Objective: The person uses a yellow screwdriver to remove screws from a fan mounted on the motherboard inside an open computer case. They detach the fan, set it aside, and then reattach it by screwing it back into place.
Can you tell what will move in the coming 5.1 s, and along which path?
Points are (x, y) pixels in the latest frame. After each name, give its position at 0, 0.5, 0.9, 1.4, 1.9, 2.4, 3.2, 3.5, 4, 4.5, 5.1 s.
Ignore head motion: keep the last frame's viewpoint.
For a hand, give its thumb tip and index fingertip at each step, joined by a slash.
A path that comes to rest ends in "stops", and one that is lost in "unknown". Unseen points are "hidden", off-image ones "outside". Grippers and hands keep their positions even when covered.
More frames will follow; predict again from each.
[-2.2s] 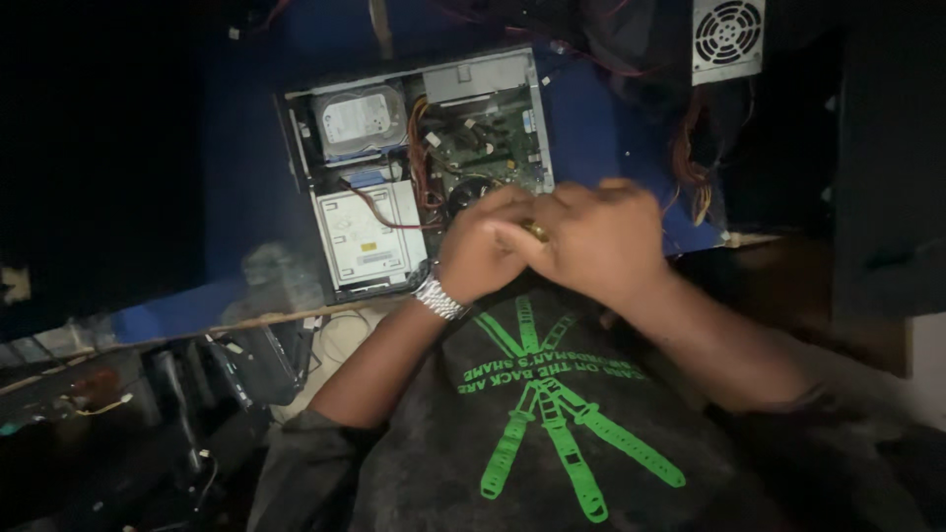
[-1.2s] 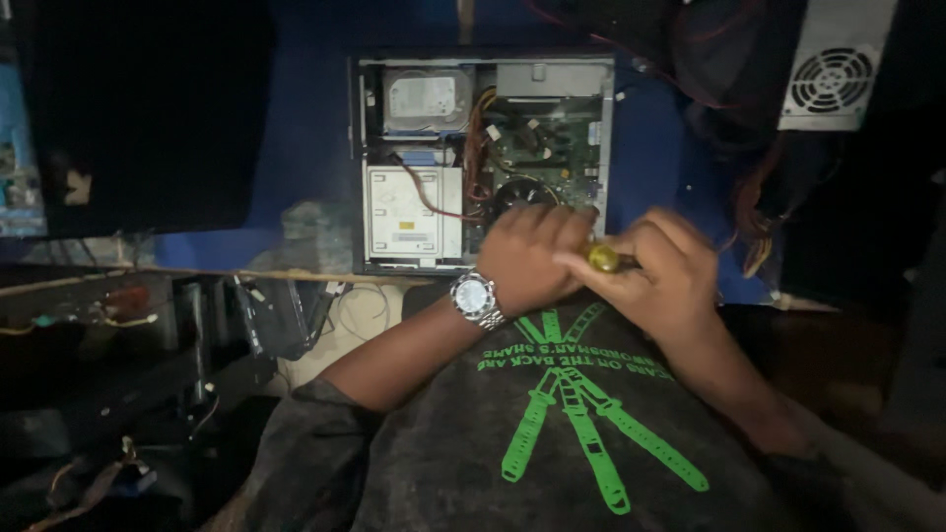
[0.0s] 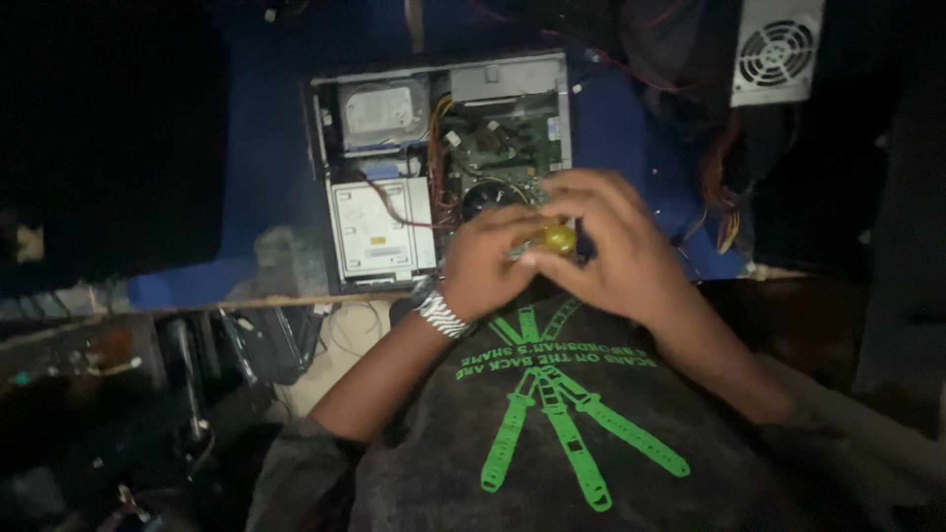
yellow-handled screwdriver: (551, 238) (543, 242) (544, 249) (534, 259) (536, 268) (512, 256) (519, 260) (529, 255) (517, 274) (517, 278) (521, 256)
left hand: (547, 251)/(553, 227) (529, 252)/(539, 211) (540, 274)/(544, 232) (528, 279)/(535, 239) (537, 273)/(533, 234) (530, 271)/(533, 214) (521, 252)/(522, 225) (530, 274)/(530, 233) (523, 285)/(524, 243) (515, 278)/(522, 235) (516, 264)/(521, 228)
right hand: (544, 258)/(562, 219) (525, 258)/(563, 235) (515, 271)/(540, 237) (504, 277)/(520, 241) (510, 281)/(517, 245) (519, 276)/(518, 252) (495, 268)/(512, 248) (508, 282)/(516, 242) (497, 288)/(507, 260) (515, 286)/(514, 265) (509, 268)/(517, 243)

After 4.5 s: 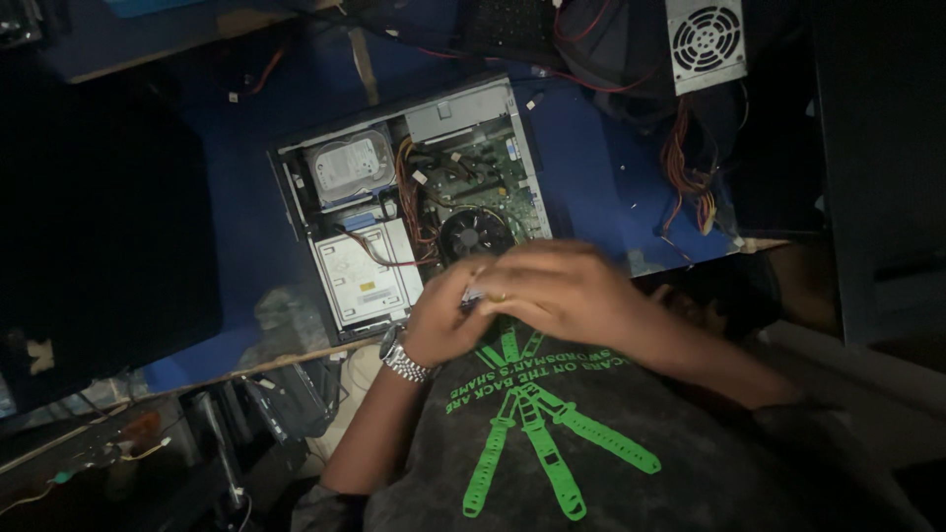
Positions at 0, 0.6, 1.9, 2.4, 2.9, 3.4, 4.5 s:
yellow-handled screwdriver: (495, 299) (495, 276) hidden (480, 266) (488, 291) (475, 279) hidden
left hand: (497, 297)/(496, 255) (495, 284)/(493, 249) (505, 273)/(498, 250) (488, 285)/(492, 258) (492, 280)/(491, 247) (484, 280)/(479, 263) (486, 282)/(473, 253)
right hand: (489, 308)/(484, 288) (482, 291)/(485, 265) (465, 262)/(504, 240) (466, 287)/(469, 261) (457, 332)/(495, 305) (439, 280)/(457, 281) (448, 239)/(473, 261)

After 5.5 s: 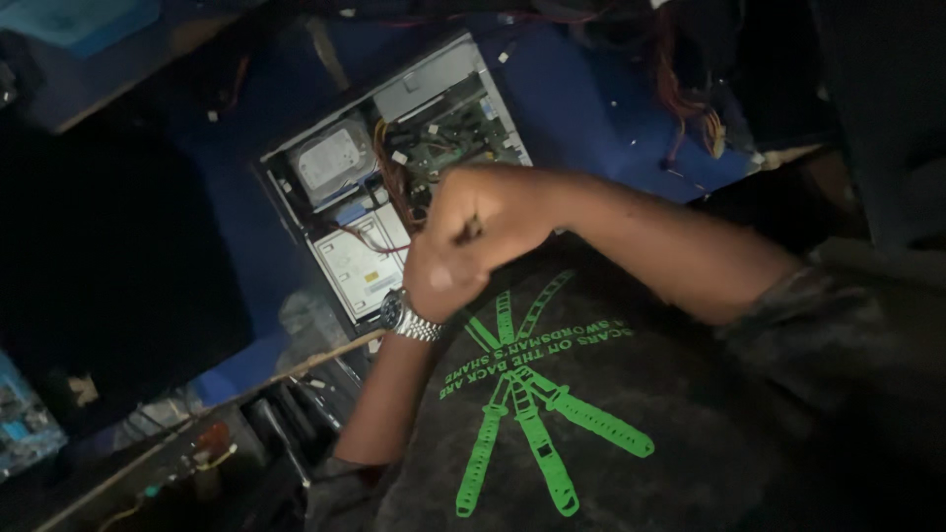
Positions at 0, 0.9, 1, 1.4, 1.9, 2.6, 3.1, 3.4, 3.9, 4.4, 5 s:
yellow-handled screwdriver: (470, 232) (433, 273) (443, 275) (436, 272) (335, 297) (327, 296) (341, 295) (330, 303) (397, 204) (409, 158) (419, 155)
left hand: (487, 251)/(478, 240) (423, 283)/(432, 265) (423, 291)/(435, 274) (420, 294)/(424, 279) (383, 275)/(378, 266) (369, 279)/(362, 267) (382, 272)/(371, 261) (365, 272)/(355, 265) (415, 205)/(400, 191) (428, 184)/(414, 166) (437, 176)/(423, 162)
right hand: (442, 272)/(476, 266) (376, 332)/(362, 319) (390, 356)/(349, 323) (380, 322)/(375, 306) (410, 241)/(397, 190) (476, 244)/(444, 190) (483, 234)/(450, 181) (498, 170)/(482, 146) (378, 228)/(339, 195) (381, 180)/(356, 152) (391, 180)/(367, 153)

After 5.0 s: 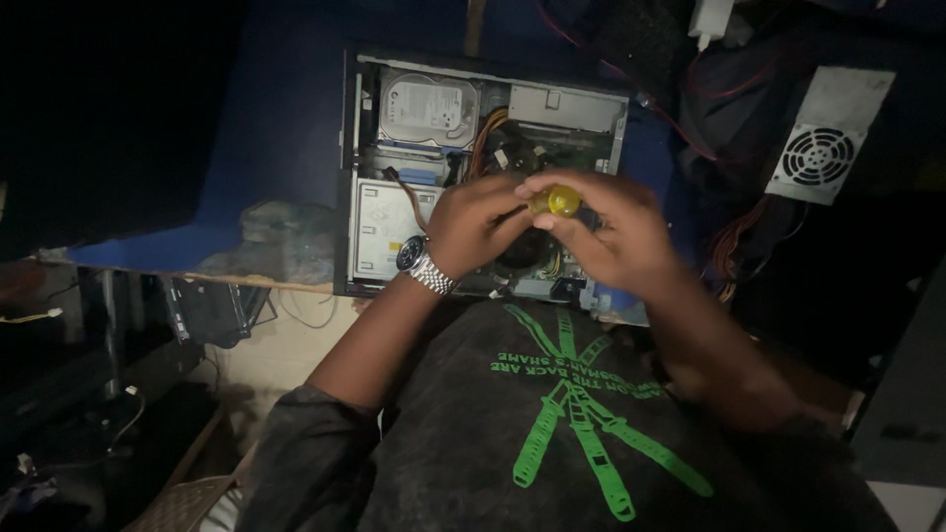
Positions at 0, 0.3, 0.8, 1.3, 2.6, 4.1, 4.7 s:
yellow-handled screwdriver: (554, 201) (557, 202) (561, 200) (559, 204) (542, 185) (559, 200) (540, 276)
left hand: (535, 214)/(531, 195) (535, 214)/(533, 196) (537, 214)/(536, 195) (540, 210)/(529, 196) (533, 199)/(534, 174) (559, 213)/(556, 184) (536, 279)/(556, 258)
right hand: (540, 222)/(532, 181) (540, 220)/(533, 179) (546, 219)/(539, 178) (543, 230)/(534, 200) (547, 200)/(554, 187) (602, 183)/(605, 180) (591, 266)/(581, 286)

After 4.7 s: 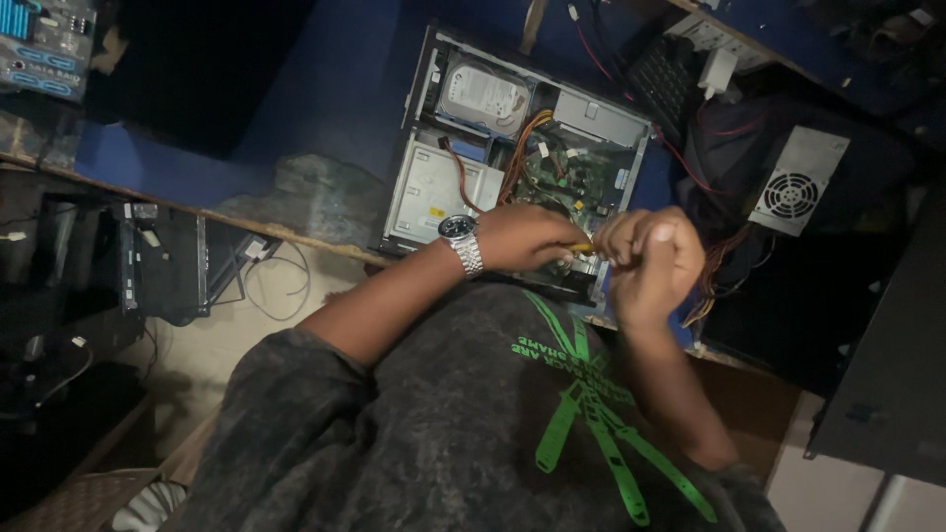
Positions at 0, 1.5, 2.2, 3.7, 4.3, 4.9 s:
yellow-handled screwdriver: (588, 248) (551, 253) (550, 260) (571, 251) (567, 247) (586, 247)
left hand: (570, 260)/(587, 246) (547, 264)/(557, 249) (559, 265)/(560, 252) (564, 258)/(569, 241) (563, 254)/(566, 243) (554, 247)/(564, 235)
right hand: (665, 223)/(642, 248) (586, 257)/(575, 280) (614, 274)/(604, 291) (609, 239)/(603, 255) (625, 224)/(609, 258) (613, 225)/(620, 227)

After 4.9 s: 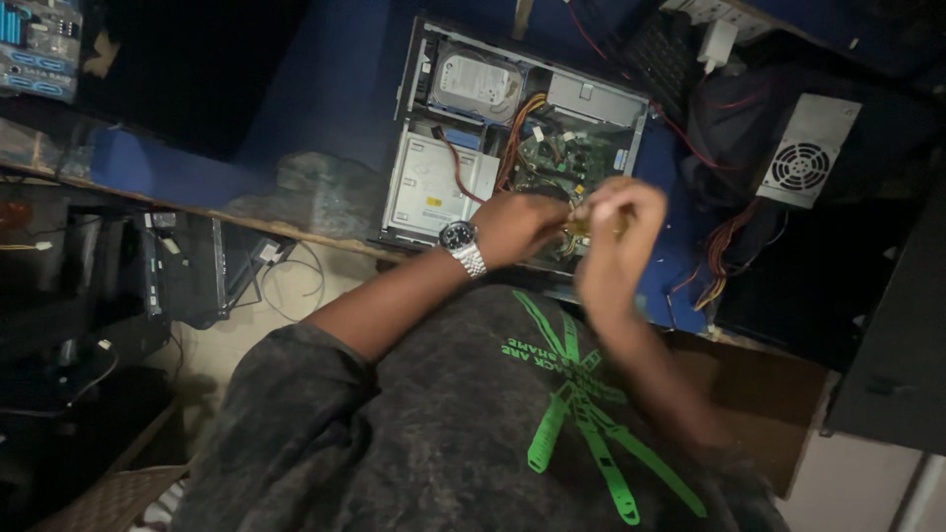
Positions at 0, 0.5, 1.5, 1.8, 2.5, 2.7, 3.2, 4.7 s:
yellow-handled screwdriver: (582, 226) (587, 223) (590, 220) (562, 231) (461, 229) (462, 224) (450, 227) (496, 179)
left hand: (553, 230)/(563, 218) (557, 236)/(558, 217) (542, 228)/(546, 216) (540, 243)/(543, 226) (514, 226)/(500, 225) (514, 225)/(507, 223) (500, 227)/(496, 225) (521, 226)/(483, 218)
right hand: (603, 199)/(612, 201) (592, 217)/(606, 216) (590, 230)/(588, 219) (596, 176)/(565, 163) (538, 248)/(543, 179) (539, 250)/(546, 182) (530, 244)/(546, 178) (528, 243)/(553, 186)

